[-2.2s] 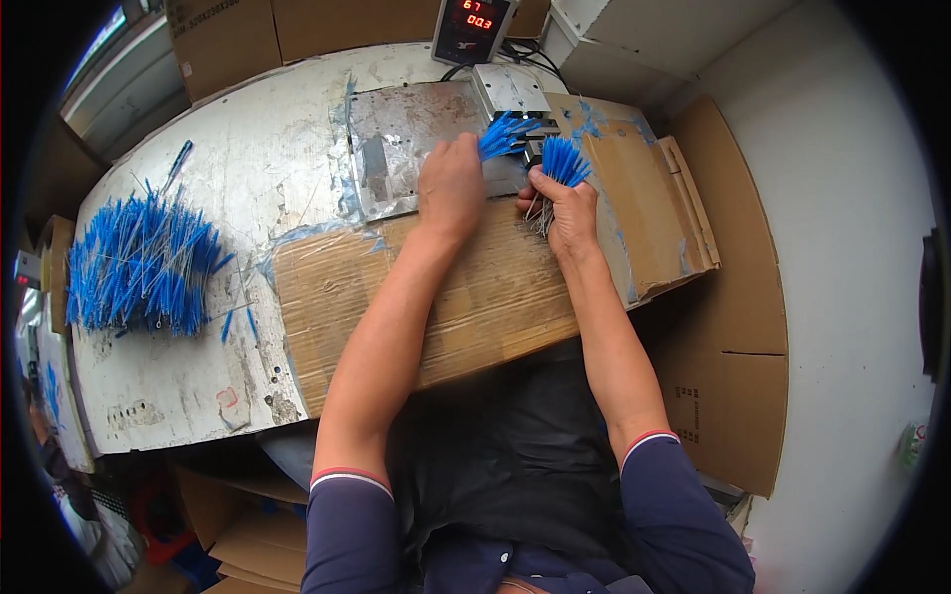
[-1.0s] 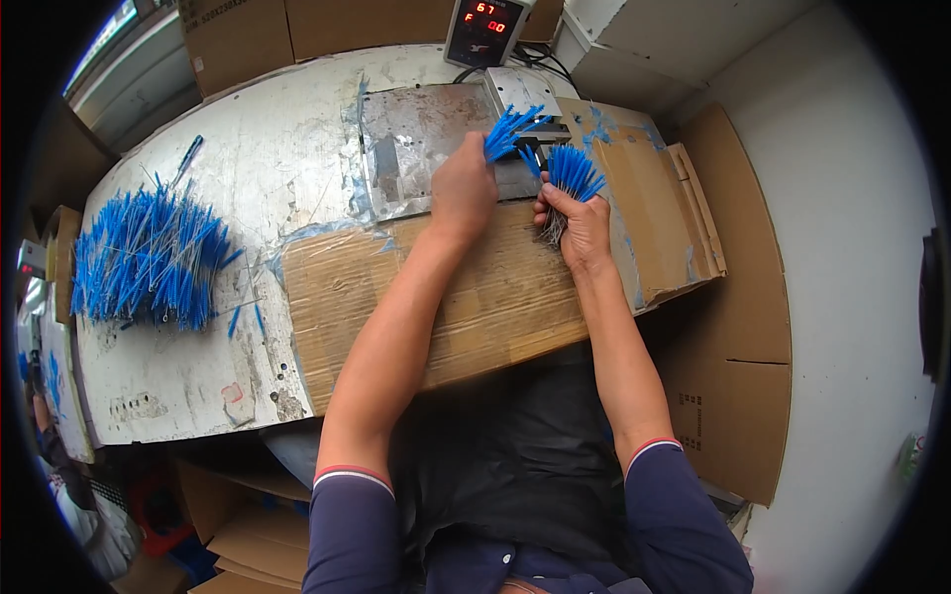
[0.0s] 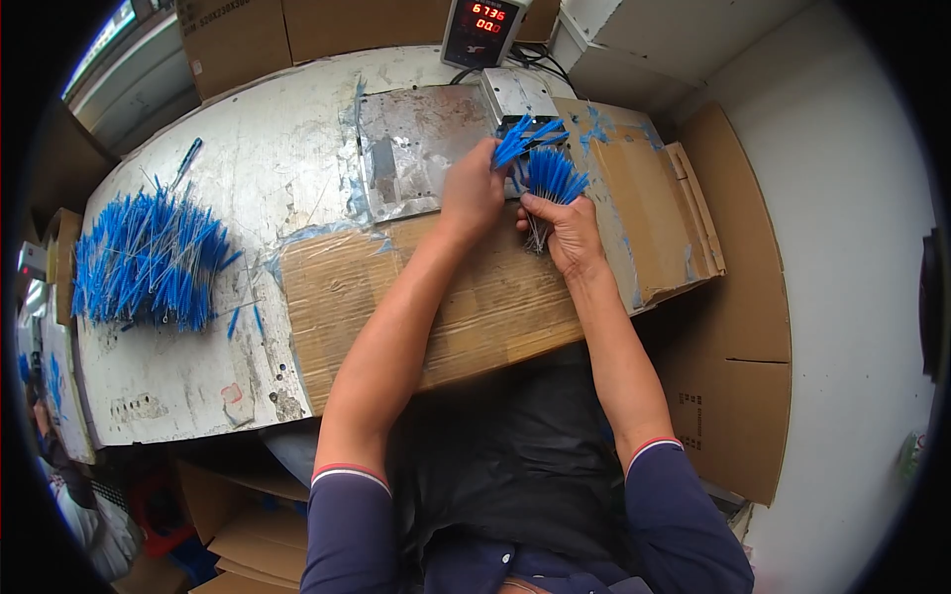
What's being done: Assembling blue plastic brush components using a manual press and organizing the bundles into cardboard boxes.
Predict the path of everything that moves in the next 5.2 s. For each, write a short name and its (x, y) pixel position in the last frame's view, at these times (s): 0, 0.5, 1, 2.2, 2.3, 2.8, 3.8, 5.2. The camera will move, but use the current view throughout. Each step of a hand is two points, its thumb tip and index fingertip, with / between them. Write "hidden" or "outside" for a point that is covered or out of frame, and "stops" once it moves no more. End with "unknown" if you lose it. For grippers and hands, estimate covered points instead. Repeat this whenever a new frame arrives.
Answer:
bundle of blue wire-stem brushes: (513, 144) (478, 132) (468, 131) (514, 155) (511, 154) (488, 139) (505, 150) (479, 131)
bundle of blue wire-stem brushes: (550, 189) (567, 190) (562, 175) (571, 188) (568, 185) (564, 173) (565, 185) (565, 176)
left hand: (509, 157)/(499, 157) (482, 143)/(478, 140) (465, 145)/(465, 138) (483, 169)/(489, 157) (478, 170)/(485, 157) (463, 154)/(468, 139) (478, 165)/(483, 151) (468, 152)/(466, 138)
right hand: (528, 196)/(533, 184) (538, 194)/(548, 183) (538, 179)/(546, 173) (545, 186)/(552, 174) (540, 183)/(548, 172) (535, 175)/(542, 165) (543, 183)/(549, 178) (537, 176)/(548, 174)

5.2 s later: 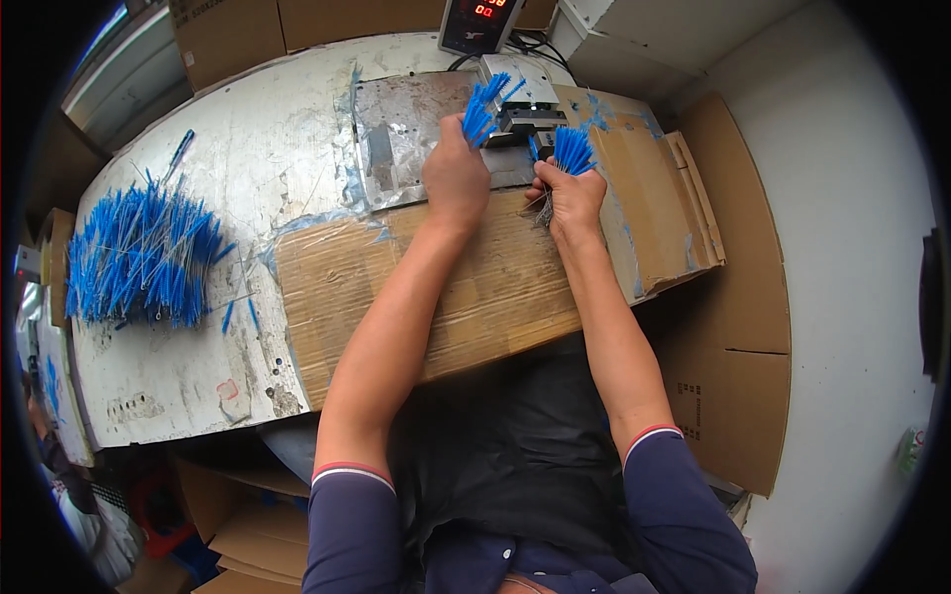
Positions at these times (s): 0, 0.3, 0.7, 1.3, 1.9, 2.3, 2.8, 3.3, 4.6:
bundle of blue wire-stem brushes: (478, 117) (473, 117) (503, 129) (512, 139) (482, 118) (505, 132) (505, 135) (491, 122) (497, 128)
left hand: (466, 138)/(464, 124) (464, 138)/(456, 119) (475, 150)/(478, 135) (482, 153)/(486, 141) (462, 140)/(462, 125) (474, 148)/(480, 134) (476, 153)/(482, 141) (469, 147)/(471, 136) (471, 146)/(475, 133)
right hand: (537, 163)/(548, 161) (537, 160)/(544, 158) (545, 159)/(547, 159) (533, 174)/(545, 168) (532, 159)/(543, 156) (550, 148)/(551, 157) (551, 163)/(549, 158) (543, 172)/(546, 169) (541, 162)/(544, 163)

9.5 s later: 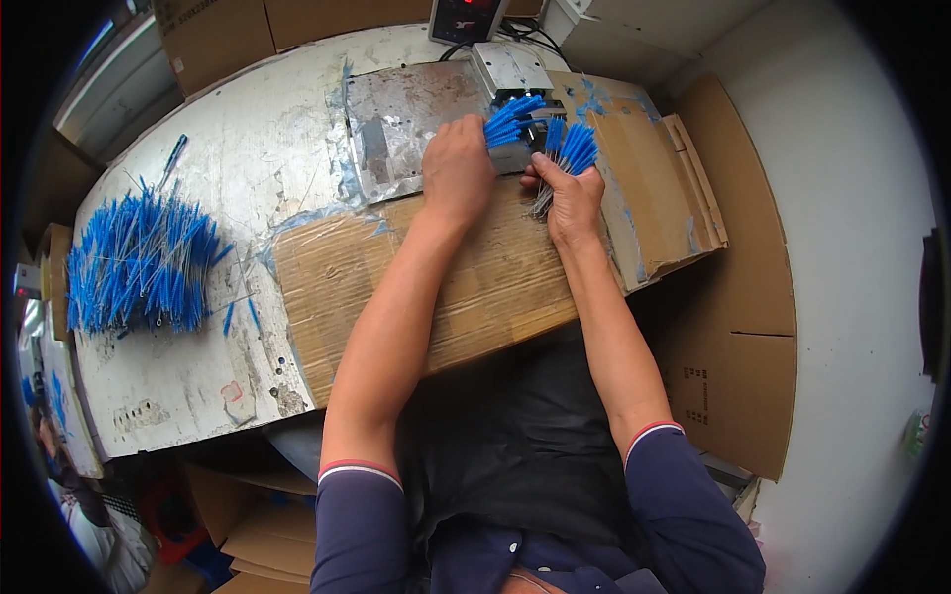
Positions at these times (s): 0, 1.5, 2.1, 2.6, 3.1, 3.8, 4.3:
bundle of blue wire-stem brushes: (505, 123) (495, 116) (502, 125) (485, 111) (483, 111) (502, 120) (506, 127)
left hand: (474, 142)/(478, 130) (466, 134)/(472, 117) (474, 144)/(478, 134) (464, 135)/(462, 122) (462, 131)/(461, 117) (469, 146)/(475, 128) (473, 147)/(480, 128)

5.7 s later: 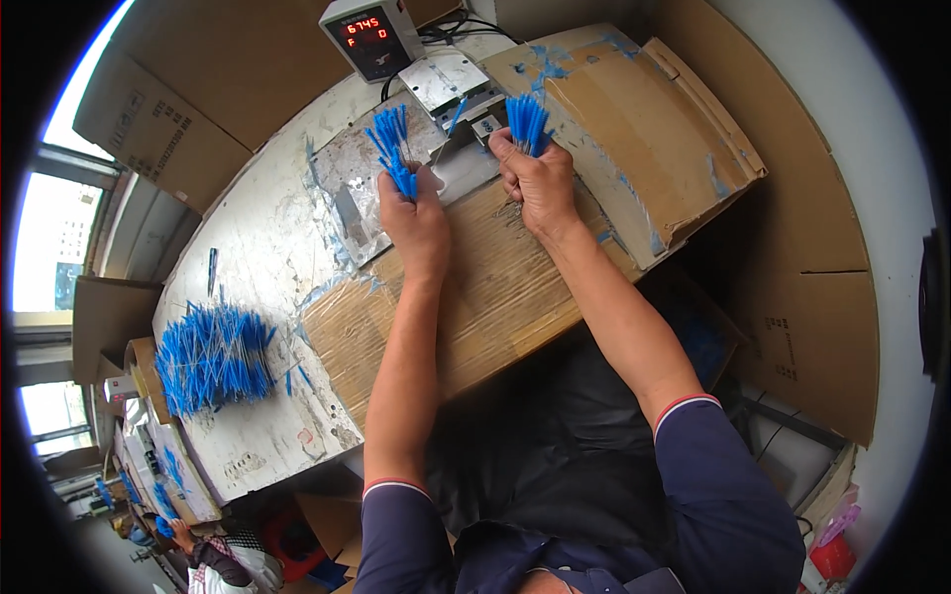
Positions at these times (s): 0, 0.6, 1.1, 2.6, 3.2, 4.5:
bundle of blue wire-stem brushes: (395, 153) (370, 161) (384, 152) (446, 141) (419, 137) (421, 135)
left hand: (422, 170)/(421, 174) (397, 167)/(400, 171) (407, 161)/(410, 165) (435, 178)/(434, 168) (423, 173)/(413, 160) (427, 173)/(416, 156)
right hand: (500, 136)/(504, 136) (496, 144)/(503, 146) (500, 145)/(505, 150) (497, 159)/(510, 153) (495, 145)/(502, 140) (489, 160)/(508, 150)

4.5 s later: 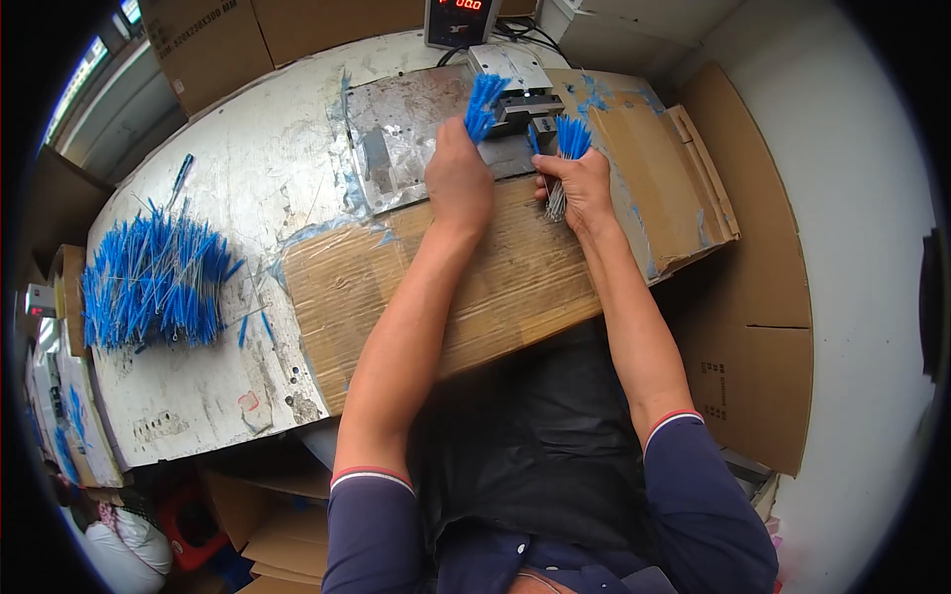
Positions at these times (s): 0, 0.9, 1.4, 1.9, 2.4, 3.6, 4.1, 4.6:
bundle of blue wire-stem brushes: (480, 110) (488, 112) (497, 114) (475, 101) (501, 109) (450, 95) (459, 103) (494, 109)
bundle of blue wire-stem brushes: (569, 153) (566, 146) (567, 158) (551, 155) (541, 161) (565, 147) (560, 145) (570, 155)
left hand: (469, 147)/(468, 127) (473, 143)/(469, 128) (474, 148)/(475, 132) (471, 132)/(469, 117) (501, 139)/(501, 133) (451, 120)/(449, 114) (458, 119)/(452, 112) (475, 138)/(472, 125)
right hand: (534, 155)/(554, 153) (546, 137)/(547, 141) (547, 162)/(543, 153) (541, 163)/(527, 156) (523, 170)/(524, 169) (541, 156)/(544, 154) (537, 146)/(542, 146) (546, 155)/(552, 154)

